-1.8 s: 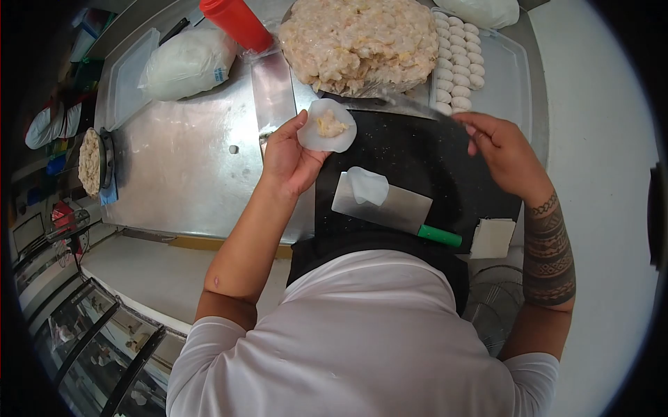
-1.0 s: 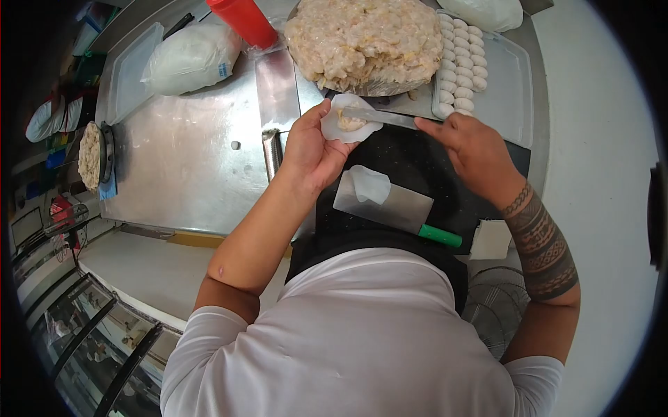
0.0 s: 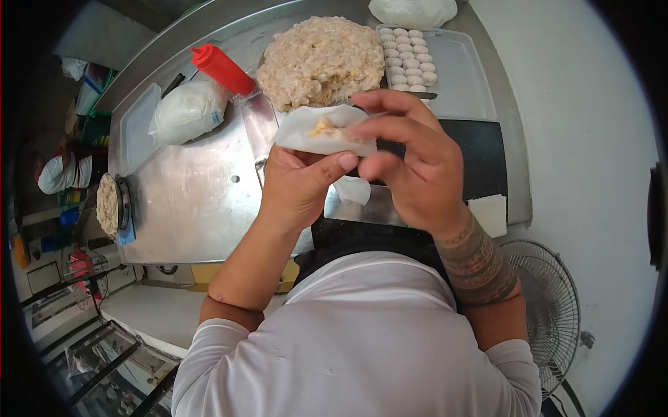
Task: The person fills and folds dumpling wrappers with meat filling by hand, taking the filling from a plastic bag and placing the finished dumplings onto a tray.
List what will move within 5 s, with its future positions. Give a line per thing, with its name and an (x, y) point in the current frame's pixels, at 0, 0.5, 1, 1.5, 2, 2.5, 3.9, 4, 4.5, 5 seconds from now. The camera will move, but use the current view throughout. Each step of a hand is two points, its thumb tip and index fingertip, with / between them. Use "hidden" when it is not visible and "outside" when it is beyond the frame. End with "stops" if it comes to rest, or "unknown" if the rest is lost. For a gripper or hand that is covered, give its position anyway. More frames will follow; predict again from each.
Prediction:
white dumpling wrapper: (325, 130) (344, 175) (342, 181) (347, 184) (352, 179) (354, 176) (381, 166) (382, 165) (397, 157) (403, 152)
left hand: (355, 162)/(342, 112) (382, 211)/(360, 139) (372, 224)/(352, 156) (371, 221)/(356, 172) (355, 207)/(339, 160) (355, 198)/(344, 156) (367, 161)/(368, 144) (366, 159)/(368, 144) (360, 148)/(399, 148) (395, 156)/(402, 119)
right hand: (351, 174)/(358, 131) (395, 181)/(403, 167) (381, 187)/(392, 172) (383, 183)/(391, 169) (378, 173)/(386, 164) (378, 164)/(387, 155) (395, 153)/(394, 147) (391, 154)/(390, 147) (412, 171)/(407, 159) (420, 171)/(420, 128)

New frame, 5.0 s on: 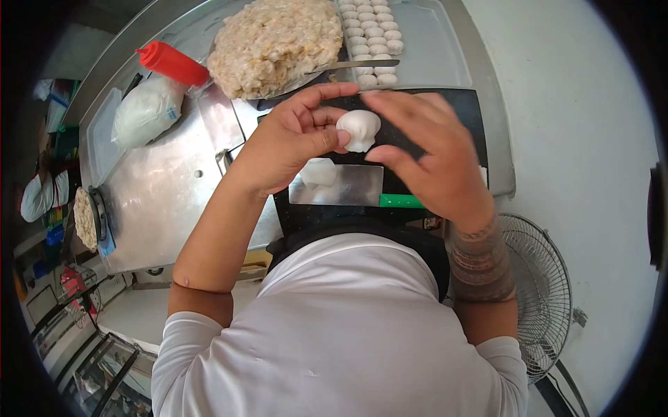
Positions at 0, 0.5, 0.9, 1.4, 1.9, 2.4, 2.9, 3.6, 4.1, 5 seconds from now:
white dumpling wrapper: (358, 129) (415, 62) (399, 55) stops
white dumpling wrapper: (318, 172) (323, 168) (325, 167) (320, 162) (314, 171) (284, 177) (285, 172) (235, 140) (247, 141) (259, 145)
left hand: (345, 136)/(355, 92) (317, 179)/(321, 154) (317, 176)/(317, 152) (310, 156)/(309, 157) (297, 153)/(311, 147) (275, 160)/(280, 154) (265, 164)/(270, 156) (212, 124)/(266, 98) (225, 134)/(264, 105) (240, 141)/(252, 124)
right hand: (375, 152)/(371, 101) (418, 63)/(420, 52) (401, 55)/(398, 47) (423, 48)/(431, 33) (339, 152)/(328, 150) (316, 160)/(310, 150) (324, 152)/(321, 152) (296, 155)/(299, 151) (281, 140)/(278, 138) (306, 126)/(296, 130)

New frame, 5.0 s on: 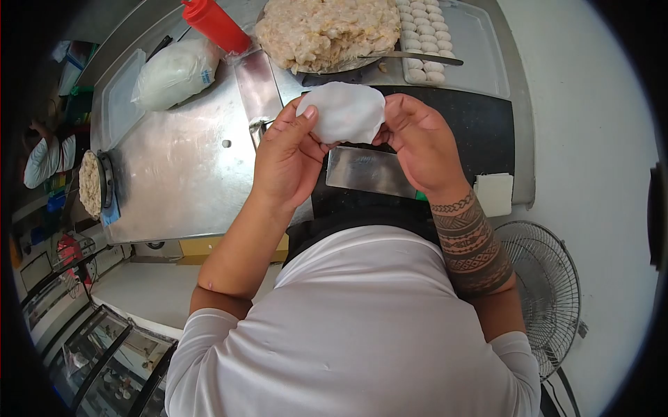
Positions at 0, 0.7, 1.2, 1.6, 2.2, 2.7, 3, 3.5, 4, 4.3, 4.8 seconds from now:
white dumpling wrapper: (343, 113) (287, 103) (301, 103) (313, 103) (309, 92) (306, 97) (300, 98) (308, 105) (303, 99) (299, 91) (340, 103)
flat metal filling spreader: (419, 56) (397, 52) (383, 53) (373, 68) (366, 86) (352, 86) (361, 76) (371, 57) (377, 59) (424, 61) (424, 61)
left hand: (312, 107)/(324, 93) (272, 102)/(279, 78) (300, 103)/(303, 94) (293, 87)/(309, 87) (280, 76)/(304, 73) (273, 80)/(305, 75) (272, 82)/(299, 76) (286, 89)/(305, 88) (272, 83)/(300, 77) (254, 73)/(294, 60) (370, 144)/(348, 71)
right hand: (386, 105)/(371, 107) (397, 60)/(396, 49) (401, 55)/(400, 53) (401, 61)/(385, 60) (421, 113)/(382, 86) (419, 98)/(372, 79) (420, 85)/(383, 68) (412, 60)/(398, 56) (434, 74)/(401, 60) (363, 61)/(352, 47) (403, 171)/(420, 85)

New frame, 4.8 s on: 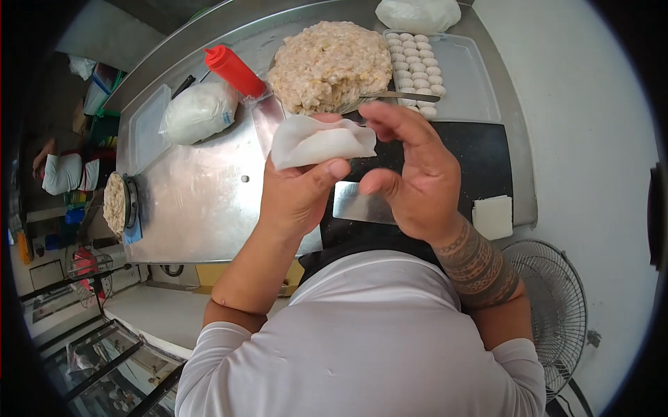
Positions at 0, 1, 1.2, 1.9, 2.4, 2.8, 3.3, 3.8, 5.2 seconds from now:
white dumpling wrapper: (322, 142) (343, 225) (340, 232) (351, 227) (361, 215) (372, 205) (390, 197) (397, 192) (422, 143)
left hand: (341, 169)/(329, 117) (377, 261)/(358, 204) (380, 262)/(362, 207) (362, 250)/(346, 211) (372, 232)/(354, 199) (368, 222)/(359, 190) (382, 210)/(374, 182) (385, 201)/(380, 175) (412, 141)/(421, 124)
right hand: (360, 185)/(371, 122) (380, 237)/(389, 214) (380, 225)/(389, 212) (380, 224)/(389, 215) (384, 218)/(395, 203) (388, 200)/(397, 193) (404, 189)/(409, 185) (406, 183)/(413, 180) (456, 148)/(456, 107)

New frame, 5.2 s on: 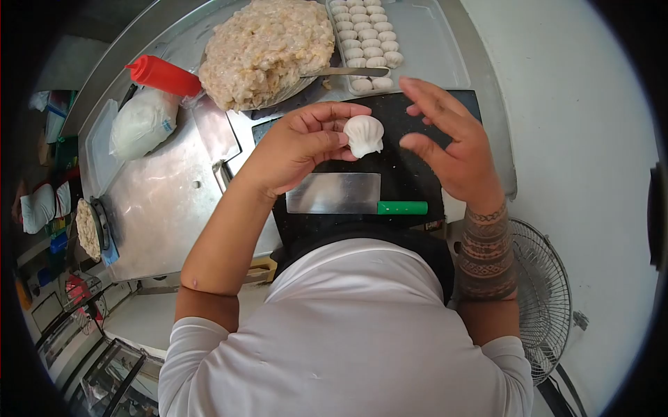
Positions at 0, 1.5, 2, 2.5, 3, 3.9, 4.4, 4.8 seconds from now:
red squeeze bottle: (164, 76) (164, 76) (164, 76) (154, 67) (166, 69) (173, 71) stops
left hand: (349, 136)/(363, 109) (322, 174)/(318, 163) (175, 143)/(182, 148) (188, 114)/(188, 107) (172, 205)/(170, 190) (182, 230)/(183, 230) (237, 279)/(235, 279) (249, 286)/(243, 284)
right hand: (406, 141)/(403, 87) (412, 63)/(416, 46) (192, 119)/(194, 95) (133, 72)/(138, 46) (143, 76)/(152, 50) (195, 234)/(183, 213) (212, 244)/(212, 242) (206, 221)/(207, 231)

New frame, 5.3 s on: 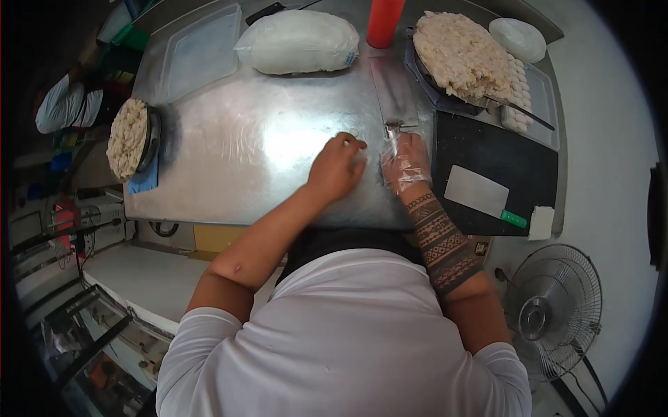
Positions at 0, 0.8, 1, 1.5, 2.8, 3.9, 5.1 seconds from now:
steel-handled cleaver: (395, 98) (400, 76) stops
large plastic bag of white dough: (299, 43) (305, 43) (308, 47) (324, 118) (310, 162) (297, 169) (297, 134)
left hand: (363, 157)/(363, 148) (306, 29)/(304, 11) (301, 54)/(306, 12) (332, 203)/(345, 186) (331, 236)/(306, 219) (292, 291)/(301, 282) (278, 138)/(282, 127)
right hand: (388, 152)/(400, 140) (362, 113)/(348, 135) (382, 91)/(362, 106) (394, 80)/(374, 86) (396, 103)/(336, 99) (300, 132)/(304, 139) (279, 214)/(280, 155)

